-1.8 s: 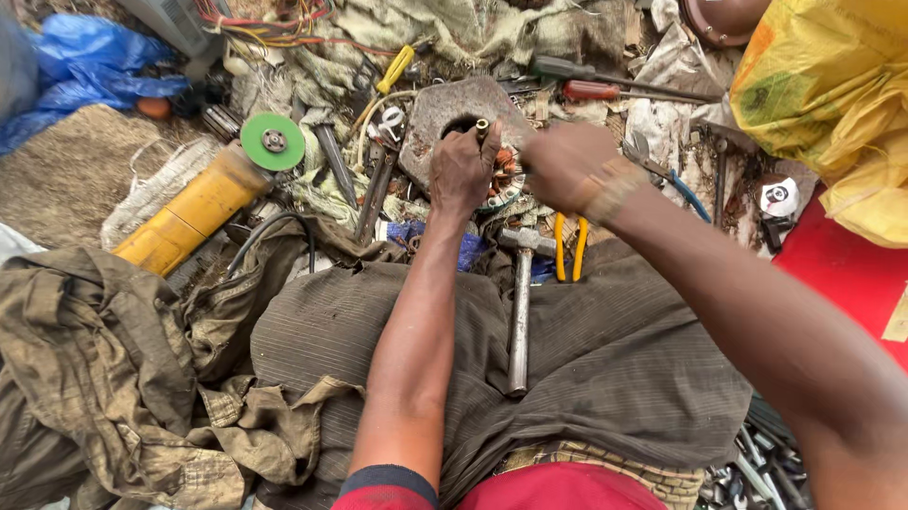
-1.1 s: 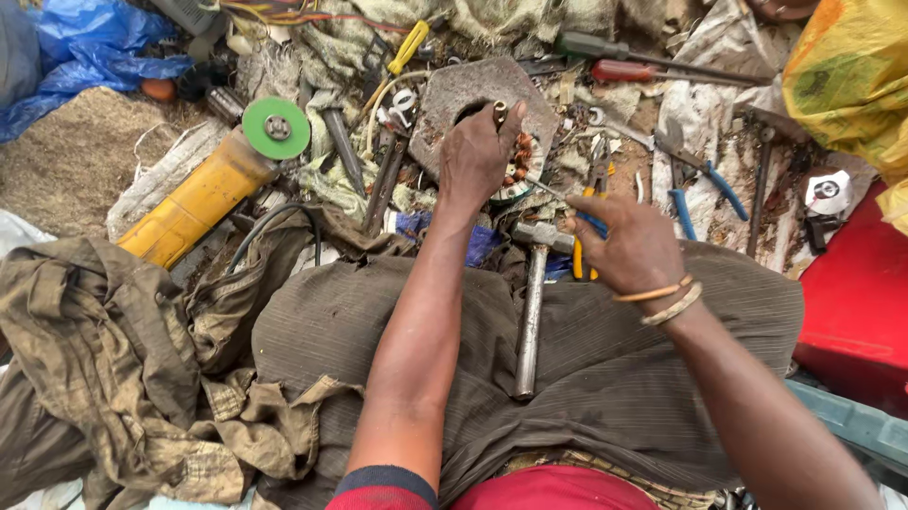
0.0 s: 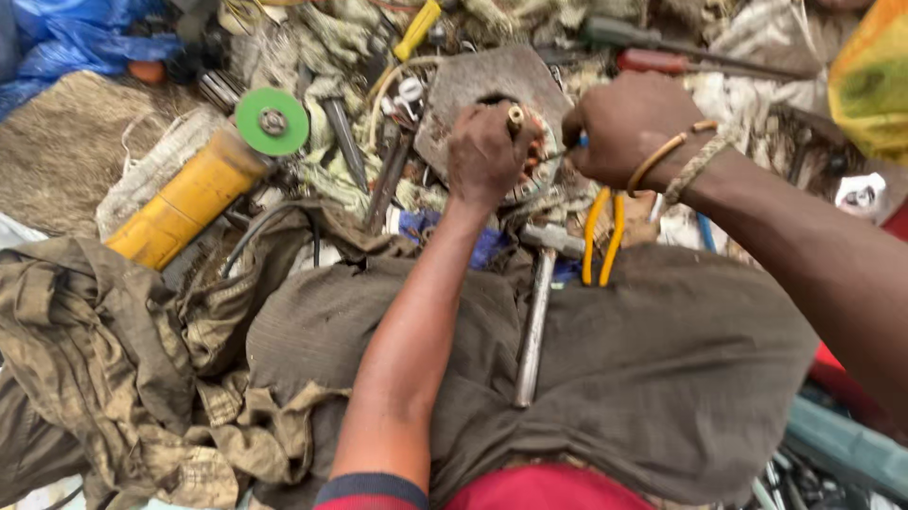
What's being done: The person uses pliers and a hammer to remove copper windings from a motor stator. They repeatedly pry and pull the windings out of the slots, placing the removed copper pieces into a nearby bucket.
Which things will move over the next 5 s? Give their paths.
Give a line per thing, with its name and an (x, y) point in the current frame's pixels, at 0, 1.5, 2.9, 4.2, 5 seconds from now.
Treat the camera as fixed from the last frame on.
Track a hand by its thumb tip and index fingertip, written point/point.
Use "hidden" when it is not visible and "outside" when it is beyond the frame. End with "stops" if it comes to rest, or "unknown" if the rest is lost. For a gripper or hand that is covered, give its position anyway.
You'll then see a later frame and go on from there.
round motor stator with shaft: (524, 153) (517, 152) (521, 151) (499, 144) (510, 144)
yellow-handled pliers: (606, 220) (606, 220) (606, 220) (649, 196) (616, 199)
blue-handled screwdriver: (572, 144) (572, 215) (550, 150) (709, 225) (709, 225)
left hand: (535, 113)/(517, 130) (526, 126)/(506, 113) (529, 124)/(513, 120) (505, 131)/(500, 121) (517, 117)/(511, 111)
right hand: (580, 158)/(579, 163) (571, 231)/(573, 207) (566, 161)/(564, 168) (611, 184)/(604, 172) (619, 204)/(581, 165)

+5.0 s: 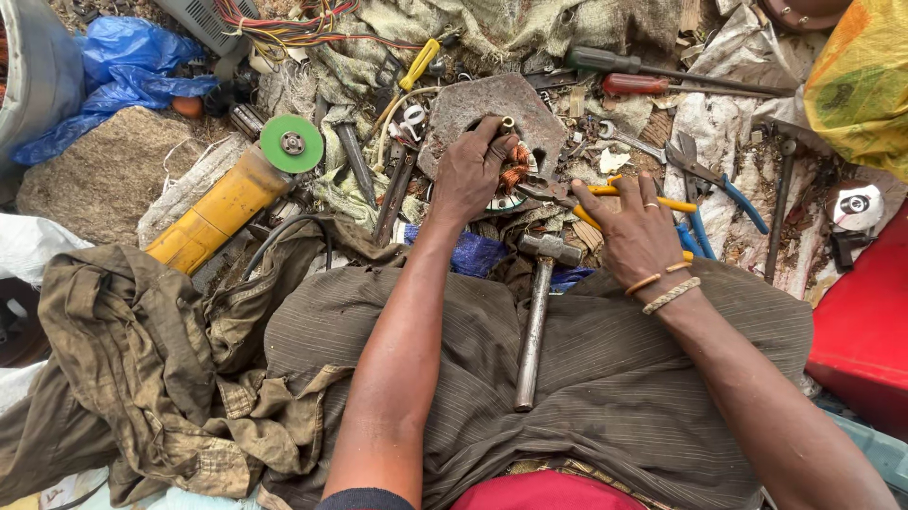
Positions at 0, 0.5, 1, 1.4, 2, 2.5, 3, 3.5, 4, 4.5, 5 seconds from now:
round motor stator with shaft: (508, 166) (511, 168) (507, 171) (504, 167) (511, 160) (490, 157) (490, 157) (487, 153) (491, 169) (483, 163) (480, 164)
yellow-handled pliers: (596, 203) (592, 207) (582, 201) (577, 207) (630, 228) (520, 287) (602, 202) (610, 181) (609, 189) (599, 192) (587, 195)
copper winding clump: (514, 176) (514, 179) (514, 181) (522, 173) (576, 172) hidden hidden hidden hidden hidden hidden
left hand: (513, 141)/(508, 136) (510, 142)/(504, 138) (508, 149)/(502, 141) (508, 154)/(497, 150) (514, 145)/(508, 131) (372, 175)/(390, 193) outside (517, 162)/(500, 129) (486, 164)/(498, 134) (454, 168)/(488, 160) (464, 175)/(462, 161)
right hand: (614, 218)/(575, 183) (583, 209)/(584, 180) (606, 215)/(583, 202) (565, 223)/(577, 236) (614, 243)/(614, 250) (526, 300)/(509, 294) (608, 200)/(587, 199) (612, 200)/(615, 164) (612, 206)/(587, 168) (603, 213)/(585, 168) (591, 209)/(566, 174)

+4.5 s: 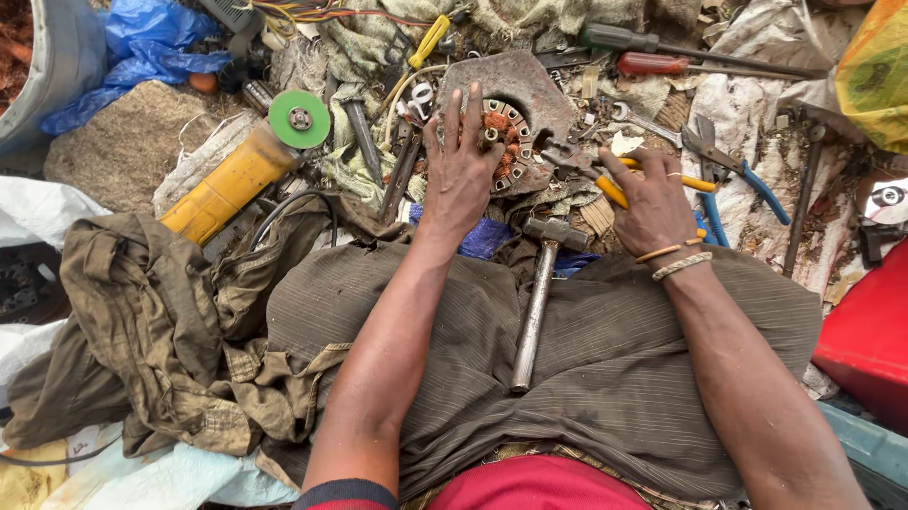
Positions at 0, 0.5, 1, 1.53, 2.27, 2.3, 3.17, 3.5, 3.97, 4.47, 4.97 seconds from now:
yellow-handled pliers: (616, 177) (597, 180) (570, 205) (529, 214) (545, 204) (548, 209) (553, 217) (612, 196) (653, 177) (613, 196) (559, 239)
copper winding clump: hidden (499, 171) (509, 169) (519, 155) (551, 140) (553, 140) hidden hidden hidden hidden hidden
left hand: (468, 149)/(503, 143) (476, 156)/(475, 141) (474, 127)/(475, 108) (476, 142)/(475, 124) (448, 134)/(455, 124) (444, 133)/(454, 125) unknown
right hand: (620, 200)/(603, 152) (608, 195)/(583, 158) (607, 216)/(572, 181) (593, 201)/(566, 170) (579, 199)/(574, 211) (585, 199)/(578, 210) (619, 194)/(592, 189) (645, 167)/(627, 158) (612, 172)/(595, 160) (587, 190)/(585, 188) (556, 162)/(568, 141)

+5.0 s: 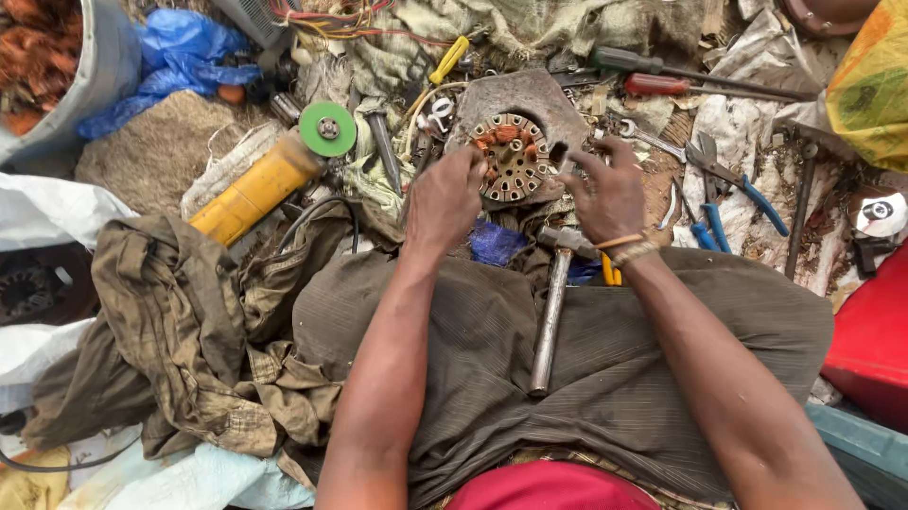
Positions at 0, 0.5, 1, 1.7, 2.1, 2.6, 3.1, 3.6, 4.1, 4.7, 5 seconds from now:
round motor stator with shaft: (508, 156) (513, 158) (514, 154) (513, 151) (513, 151) (518, 159) (528, 167) (529, 172) (528, 171) (527, 169) (511, 157)
yellow-handled pliers: (610, 262) (610, 262) (610, 262) (610, 262) (610, 262) (607, 206) (564, 179) (498, 253) (493, 230) (535, 244) (521, 319)
copper wire scraps: hidden (492, 174) (500, 175) (499, 231) hidden hidden hidden hidden hidden hidden hidden
copper winding clump: hidden hidden hidden hidden hidden hidden hidden (527, 189) (522, 185) (608, 178) (519, 223)
left hand: (478, 166)/(475, 174) (485, 154)/(481, 162) (487, 161)/(481, 168) (489, 157)/(513, 188) (19, 30)/(9, 43) (539, 157)/(534, 134) (548, 144)/(537, 135) (552, 152)/(544, 147) (550, 155)/(546, 144) (548, 155)/(546, 140) (512, 184)/(512, 166)
right hand: (564, 177)/(575, 157) (544, 150)/(549, 150) (522, 175)/(526, 170) (511, 206)/(510, 190) (613, 189)/(638, 186) (621, 211)/(641, 208) (644, 224)/(617, 196) (551, 275)/(505, 266) (541, 248)/(502, 254) (585, 264)/(577, 270) (530, 309)/(530, 315)

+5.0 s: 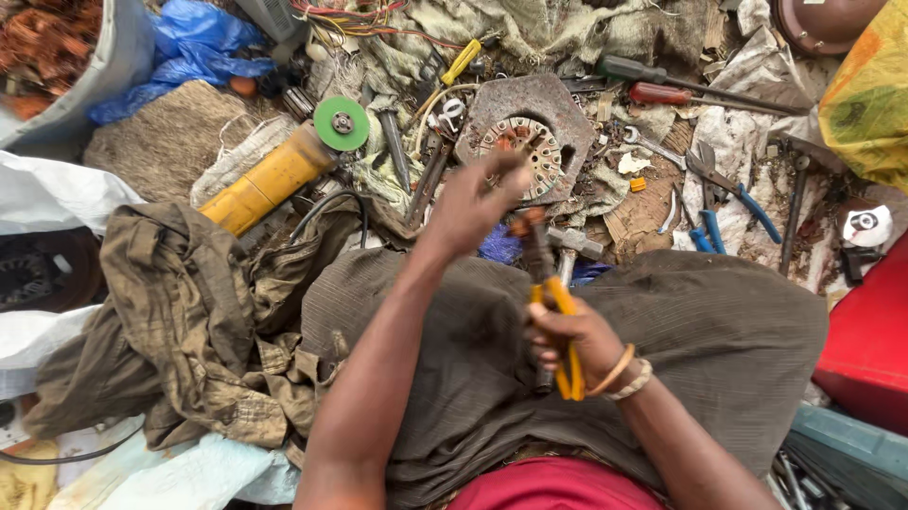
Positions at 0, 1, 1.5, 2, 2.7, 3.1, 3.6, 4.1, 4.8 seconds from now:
yellow-handled pliers: (552, 305) (571, 269) (542, 292) (542, 266) (592, 233) (603, 212) (590, 222) (563, 264) (515, 280)
copper winding clump: hidden hidden hidden hidden (527, 191) (528, 188) (549, 181) (534, 190) (521, 189)
left hand: (522, 184)/(521, 168) (411, 88)/(398, 70) (553, 159)/(558, 146) (554, 161)/(552, 140) (553, 160)/(556, 145) (555, 162)/(553, 146) (552, 164)/(552, 148) (569, 184)/(561, 164) (551, 171)/(560, 146)
right hand: (535, 308)/(534, 314) (571, 273)/(548, 271) (548, 291)/(525, 283) (555, 264)/(513, 255) (604, 262)/(599, 218) (618, 227)/(592, 186) (582, 227)/(591, 245) (552, 260)/(548, 283) (528, 274)/(492, 269)

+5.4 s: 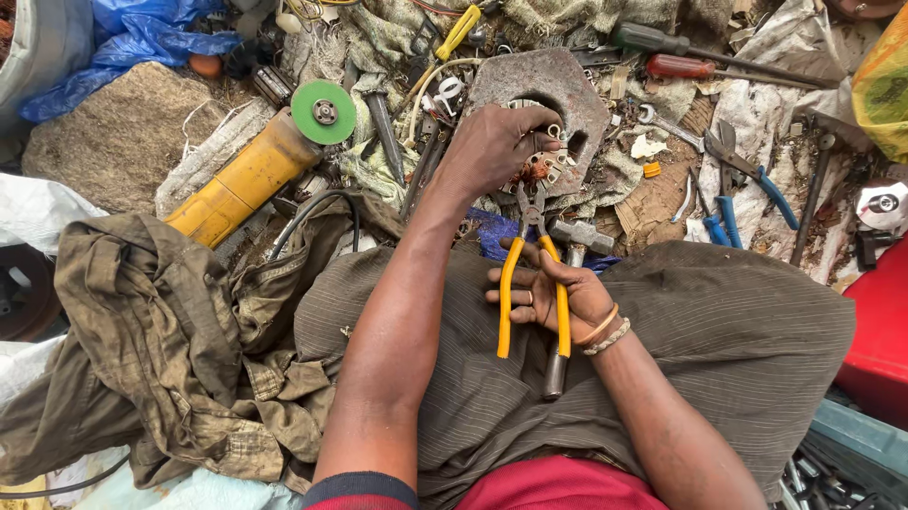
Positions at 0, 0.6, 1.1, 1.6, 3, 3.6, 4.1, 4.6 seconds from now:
yellow-handled pliers: (532, 262) (525, 255) (533, 251) (532, 252) (666, 243) (637, 244) stops
left hand: (557, 145)/(556, 125) (551, 147)/(554, 126) (541, 142)/(549, 125) (541, 138)/(554, 119) (342, 79)/(325, 67) (494, 166)/(490, 151) (496, 160)/(490, 164) (373, 164)/(374, 158)
right hand: (546, 252)/(508, 244) (537, 244)/(502, 235) (542, 228)/(501, 223) (513, 253)/(518, 241) (682, 241)/(650, 209) (649, 244)/(622, 219) (645, 245)/(618, 224) (651, 240)/(629, 213)

